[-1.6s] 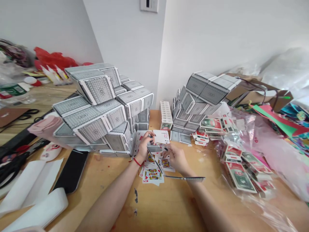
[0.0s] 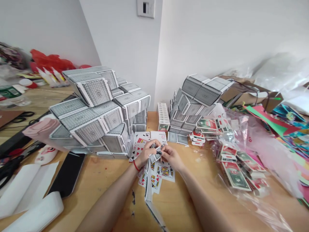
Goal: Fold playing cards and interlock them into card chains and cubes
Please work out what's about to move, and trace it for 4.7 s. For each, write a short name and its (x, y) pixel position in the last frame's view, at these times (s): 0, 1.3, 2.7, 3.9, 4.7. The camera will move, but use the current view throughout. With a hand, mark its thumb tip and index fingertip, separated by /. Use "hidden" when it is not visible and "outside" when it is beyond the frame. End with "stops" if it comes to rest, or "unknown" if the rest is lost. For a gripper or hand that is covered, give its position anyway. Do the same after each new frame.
chain of interlocked playing cards: (148, 190) (156, 192) (160, 188) (167, 173) (168, 171)
folded gray-backed card: (172, 137) (172, 137) (171, 137) (169, 141) (163, 145)
left hand: (156, 153)/(159, 150) (157, 153)/(162, 140) (158, 144)/(157, 142) (152, 138)/(149, 140) (151, 138)/(148, 140)
right hand: (160, 151)/(162, 153) (160, 151)/(161, 152) (173, 143)/(172, 138) (175, 143)/(174, 140) (167, 148)/(165, 146)

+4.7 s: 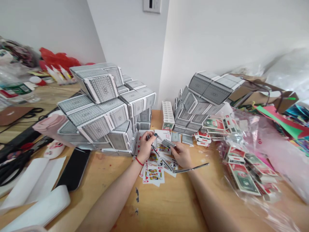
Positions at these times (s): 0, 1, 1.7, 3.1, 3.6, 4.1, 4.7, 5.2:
chain of interlocked playing cards: (172, 171) (168, 177) (167, 183) (166, 180) (171, 169) (170, 168) (168, 156) (167, 159)
folded gray-backed card: (168, 144) (165, 141) (165, 142) (161, 138) (158, 135) (156, 133) hidden hidden
left hand: (155, 136)/(152, 139) (156, 139)/(155, 139) (161, 143)/(161, 142) (155, 136)/(156, 135) (152, 134)/(152, 132) (150, 133)/(150, 131) (152, 132)/(154, 133) (154, 134)/(156, 134)
right hand: (171, 147)/(169, 145) (173, 146)/(169, 145) (172, 147)/(169, 146) (167, 150)/(169, 142) (174, 144)/(175, 142) (184, 175)/(171, 156) (180, 143)/(176, 156) (179, 143)/(175, 134)

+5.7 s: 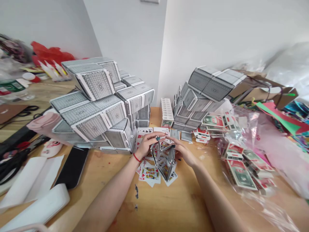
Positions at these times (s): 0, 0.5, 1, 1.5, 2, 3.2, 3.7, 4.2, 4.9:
chain of interlocked playing cards: (165, 164) (168, 154) (166, 153) (163, 155) (163, 156) (157, 166) (158, 166) (152, 190) (148, 191)
black-suit face card: (166, 146) (166, 146) (166, 146) (166, 146) (166, 146) (166, 146) (166, 146) (172, 148) (180, 137)
left hand: (159, 140)/(163, 135) (154, 138)/(159, 132) (152, 136)/(156, 129) (151, 135)/(155, 129) (151, 136)/(156, 131) (162, 140)/(168, 139) (160, 140)/(167, 139) (155, 135)/(161, 130) (153, 133)/(160, 131)
right hand: (174, 147)/(168, 138) (182, 137)/(177, 137) (179, 138)/(176, 135) (176, 144)/(175, 134) (182, 149)/(173, 138) (174, 149)/(168, 142) (177, 139)/(172, 144) (176, 152)/(176, 148) (188, 140)/(184, 143)

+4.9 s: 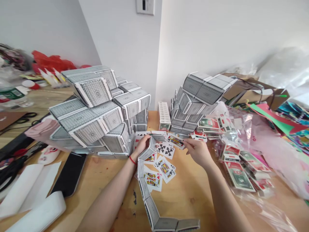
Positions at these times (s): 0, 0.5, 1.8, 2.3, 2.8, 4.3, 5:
chain of interlocked playing cards: (147, 197) (145, 195) (142, 199) (142, 198) (137, 194) stops
black-suit face card: (176, 140) (174, 143) (166, 147) (166, 144) (165, 146) (159, 149) (158, 145)
left hand: (151, 136)/(158, 135) (153, 137)/(159, 135) (161, 143)/(163, 146) (159, 140)/(158, 145) (157, 139)/(157, 144) (156, 145)/(164, 144) (156, 144)/(163, 139)
right hand: (185, 143)/(181, 146) (182, 144)/(178, 144) (175, 147)/(170, 146) (175, 146)/(174, 143) (169, 148)/(165, 143) (164, 146)/(160, 143) (165, 145)/(167, 152)

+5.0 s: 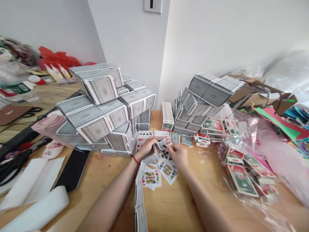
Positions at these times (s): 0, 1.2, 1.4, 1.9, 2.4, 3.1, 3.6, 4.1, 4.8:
chain of interlocked playing cards: (140, 192) (144, 176) (149, 176) (158, 180) (168, 178) (166, 172) (168, 173) stops
left hand: (158, 143)/(166, 139) (156, 143)/(161, 130) (154, 146)/(160, 132) (155, 151)/(166, 140) (160, 152)/(167, 150) (155, 140)/(157, 138) (156, 140)/(159, 139) (158, 143)/(160, 144) (159, 144)/(161, 145)
right hand: (167, 145)/(169, 152) (167, 197)/(150, 188) (175, 182)/(162, 179) (178, 151)/(181, 139) (175, 147)/(177, 146) (170, 145)/(165, 145) (172, 145)/(165, 147) (171, 147)/(170, 153) (171, 149)/(167, 152)

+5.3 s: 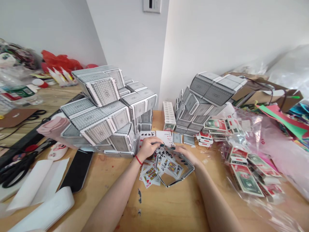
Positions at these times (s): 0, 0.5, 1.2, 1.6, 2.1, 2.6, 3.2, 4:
chain of interlocked playing cards: (172, 175) (173, 176) (172, 177) (173, 176) (174, 179) (177, 171) (173, 151) (174, 147)
left hand: (160, 144)/(164, 145) (162, 145)/(164, 146) (161, 146)/(168, 146) (163, 146)/(166, 147) (164, 148)/(166, 149) (166, 138)/(173, 134) (170, 147)/(171, 128) (172, 155)/(173, 129)
right hand: (173, 149)/(171, 154) (173, 149)/(173, 155) (173, 148)/(173, 156) (173, 148)/(174, 156) (173, 150)/(174, 159) (178, 147)/(173, 139) (179, 154)/(175, 132) (178, 158)/(178, 133)

